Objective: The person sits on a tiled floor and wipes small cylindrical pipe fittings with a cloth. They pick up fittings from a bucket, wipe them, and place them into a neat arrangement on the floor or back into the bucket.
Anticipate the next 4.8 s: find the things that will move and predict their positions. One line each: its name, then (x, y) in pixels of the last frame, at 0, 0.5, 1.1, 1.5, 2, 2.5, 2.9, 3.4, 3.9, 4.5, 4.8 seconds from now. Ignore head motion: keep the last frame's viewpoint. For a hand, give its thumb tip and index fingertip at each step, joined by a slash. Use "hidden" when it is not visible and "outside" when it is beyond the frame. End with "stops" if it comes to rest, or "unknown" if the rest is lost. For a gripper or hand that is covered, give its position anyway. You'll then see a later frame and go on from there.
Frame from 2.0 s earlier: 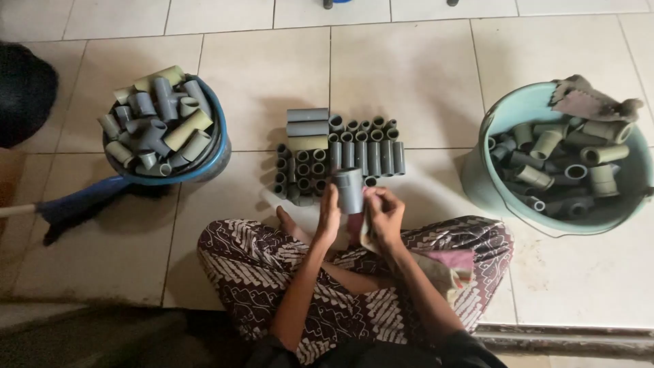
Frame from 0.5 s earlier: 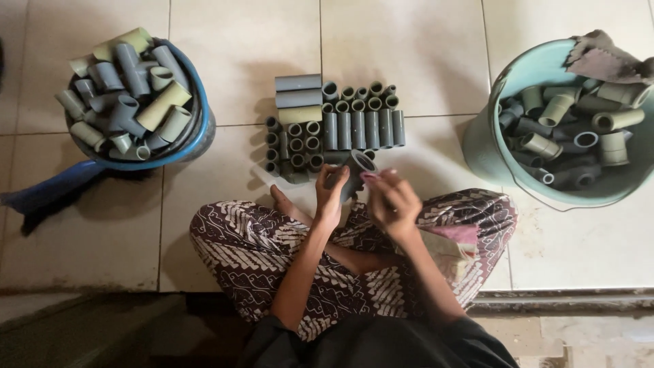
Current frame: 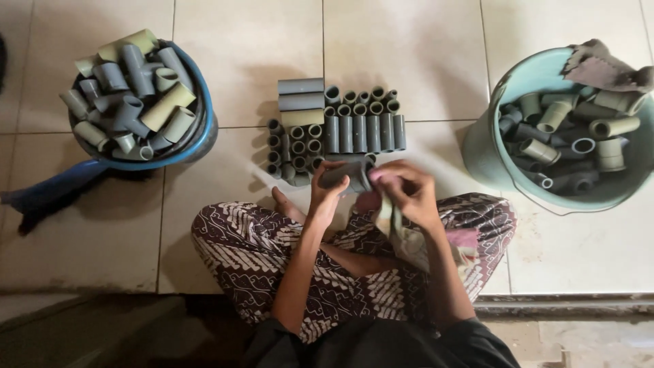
large gray pipe fitting: (347, 178) (357, 179) (354, 180) (361, 184) (342, 175) (341, 174) (343, 179) (342, 178) (338, 174) (347, 176) (359, 179)
pink and cream wiping cloth: (388, 213) (391, 222) (372, 216) (374, 239) (367, 221) (381, 218) (457, 247) (393, 234) (368, 234) (388, 234) (405, 220)
left hand: (353, 174)/(344, 164) (365, 189)/(341, 158) (363, 185)/(324, 159) (366, 197)/(332, 156) (348, 174)/(311, 156) (347, 174)/(312, 154) (351, 176)/(316, 156) (340, 172)/(304, 162) (353, 172)/(312, 162) (370, 190)/(328, 162) (376, 194)/(352, 167)
right hand: (377, 177)/(374, 175) (378, 191)/(374, 180) (374, 195)/(371, 196) (381, 208)/(369, 196) (375, 200)/(372, 192) (389, 193)/(390, 190) (464, 238)/(463, 240) (386, 191)/(388, 185) (361, 191)/(355, 184) (388, 200)/(381, 196) (389, 175)/(388, 172)

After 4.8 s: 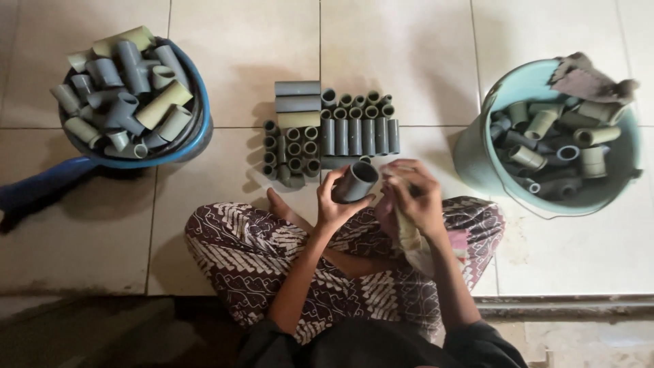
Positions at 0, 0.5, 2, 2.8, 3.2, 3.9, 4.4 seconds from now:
large gray pipe fitting: (356, 182) (343, 185) (351, 192) (362, 203) (355, 200) (364, 210) (351, 184)
pink and cream wiping cloth: (401, 223) (372, 233) (381, 235) (385, 236) (371, 241) (376, 256) (357, 230)
left hand: (372, 197)/(348, 170) (359, 195)/(344, 174) (363, 208)/(358, 179) (363, 211)/(375, 193) (350, 204)/(368, 195) (351, 203)/(372, 204) (351, 190)/(351, 176)
right hand: (386, 178)/(385, 175) (363, 190)/(359, 183) (373, 199)/(372, 191) (382, 215)/(372, 213) (369, 221)/(367, 222) (365, 234)/(362, 220) (367, 215)/(367, 216)

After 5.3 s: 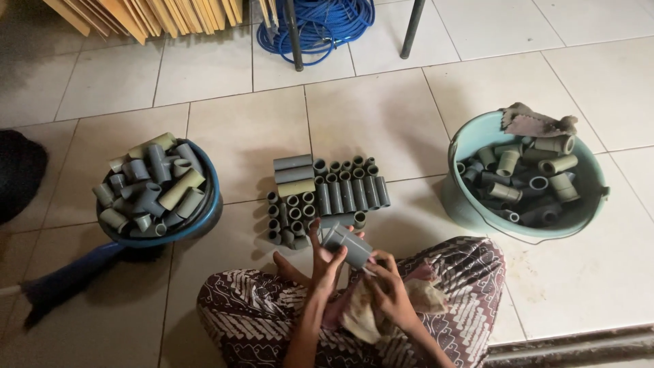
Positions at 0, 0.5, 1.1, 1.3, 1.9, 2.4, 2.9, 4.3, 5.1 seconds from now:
large gray pipe fitting: (346, 245) (347, 244) (351, 245) (350, 246) (348, 248) (347, 244) (273, 199) (259, 182) (259, 182)
pink and cream wiping cloth: (359, 309) (352, 301) (370, 307) (345, 309) (369, 320) (359, 302) (374, 284) (383, 277) (382, 281)
left hand: (345, 250)/(319, 219) (356, 250)/(334, 231) (356, 256)/(342, 229) (355, 256)/(340, 230) (354, 258)/(338, 235) (358, 244)/(336, 229) (299, 202)/(247, 190) (251, 166)/(251, 159) (490, 208)/(504, 185)
right hand: (367, 276)/(357, 267) (356, 279)/(351, 275) (370, 279)/(362, 259) (357, 279)/(351, 281) (369, 290)/(358, 267) (365, 271)/(363, 232) (371, 249)/(359, 240) (378, 241)/(369, 227) (384, 235)/(377, 232)

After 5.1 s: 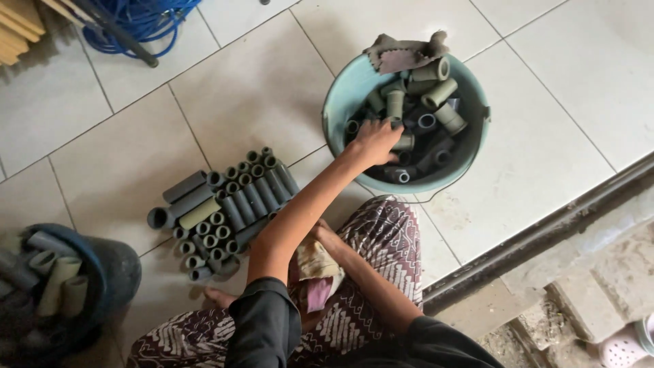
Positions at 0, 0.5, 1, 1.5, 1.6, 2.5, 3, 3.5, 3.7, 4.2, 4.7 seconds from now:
pink and cream wiping cloth: (316, 271) (315, 260) (301, 280) (280, 295) (280, 293) (272, 298) (278, 298) (272, 296) (273, 300) (267, 300) (287, 299)
small beige pipe fitting: (401, 142) (323, 149) (271, 242) (242, 250) (248, 254) (253, 248) (241, 266) (240, 252) (243, 252) (235, 254) (237, 259)
left hand: (395, 157)/(401, 128) (332, 156)/(331, 131) (282, 248)/(275, 245) (243, 249)/(245, 255) (251, 256)/(251, 258) (261, 254)/(243, 250) (249, 265)/(242, 255) (243, 256)/(225, 245) (246, 253)/(230, 239) (241, 255)/(221, 244) (237, 267)/(227, 244)
right hand: (301, 227)/(298, 222) (302, 219)/(296, 214) (270, 237)/(271, 236) (248, 258)/(252, 260) (250, 249)/(252, 253) (258, 259)/(261, 256) (257, 256)/(257, 255) (250, 263)/(245, 265) (253, 270)/(250, 273) (244, 274)/(241, 269) (266, 271)/(263, 271)

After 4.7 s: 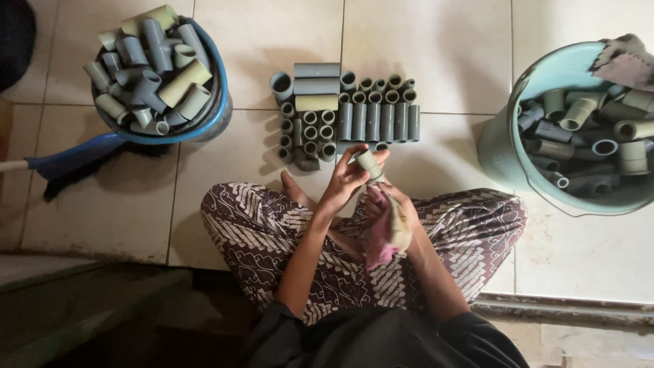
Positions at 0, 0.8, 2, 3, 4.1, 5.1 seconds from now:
pink and cream wiping cloth: (384, 227) (381, 231) (378, 209) (365, 220) (372, 223) (373, 225)
small beige pipe fitting: (369, 165) (363, 162) (354, 155) (354, 168) (365, 162) (367, 161)
left hand: (372, 171)/(368, 146) (361, 168)/(361, 144) (352, 157)/(346, 147) (366, 165)/(362, 152) (372, 169)/(364, 144) (373, 175)/(359, 144)
right hand: (381, 191)/(375, 190) (381, 183)/(377, 200) (389, 166)/(386, 162) (353, 197)/(344, 203) (363, 186)/(361, 198) (361, 191)/(358, 193)

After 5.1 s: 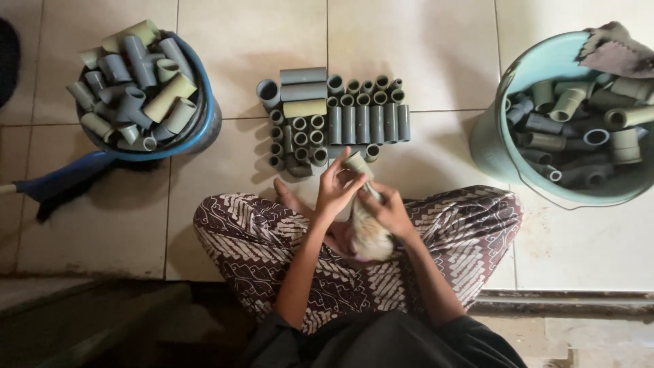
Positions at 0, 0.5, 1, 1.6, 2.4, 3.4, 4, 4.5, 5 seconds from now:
pink and cream wiping cloth: (368, 230) (383, 238) (381, 239) (365, 222) (363, 222) (370, 227) (371, 218) stops
small beige pipe fitting: (359, 166) (370, 175) (364, 177) (350, 167) (354, 166) (362, 183) (367, 181) (351, 172) (352, 172)
left hand: (365, 179)/(349, 149) (367, 188)/(359, 146) (366, 187)/(365, 152) (360, 179)/(351, 152) (365, 178)/(360, 156) (362, 173)/(377, 163) (366, 175)/(359, 164) (353, 172)/(341, 159) (357, 177)/(344, 155)
right hand: (353, 197)/(350, 199) (381, 202)/(381, 211) (376, 203)/(369, 201) (367, 189)/(361, 173) (364, 184)/(367, 188) (366, 190)/(365, 191) (382, 177)/(382, 177) (368, 187)/(368, 179) (369, 186)/(369, 180)

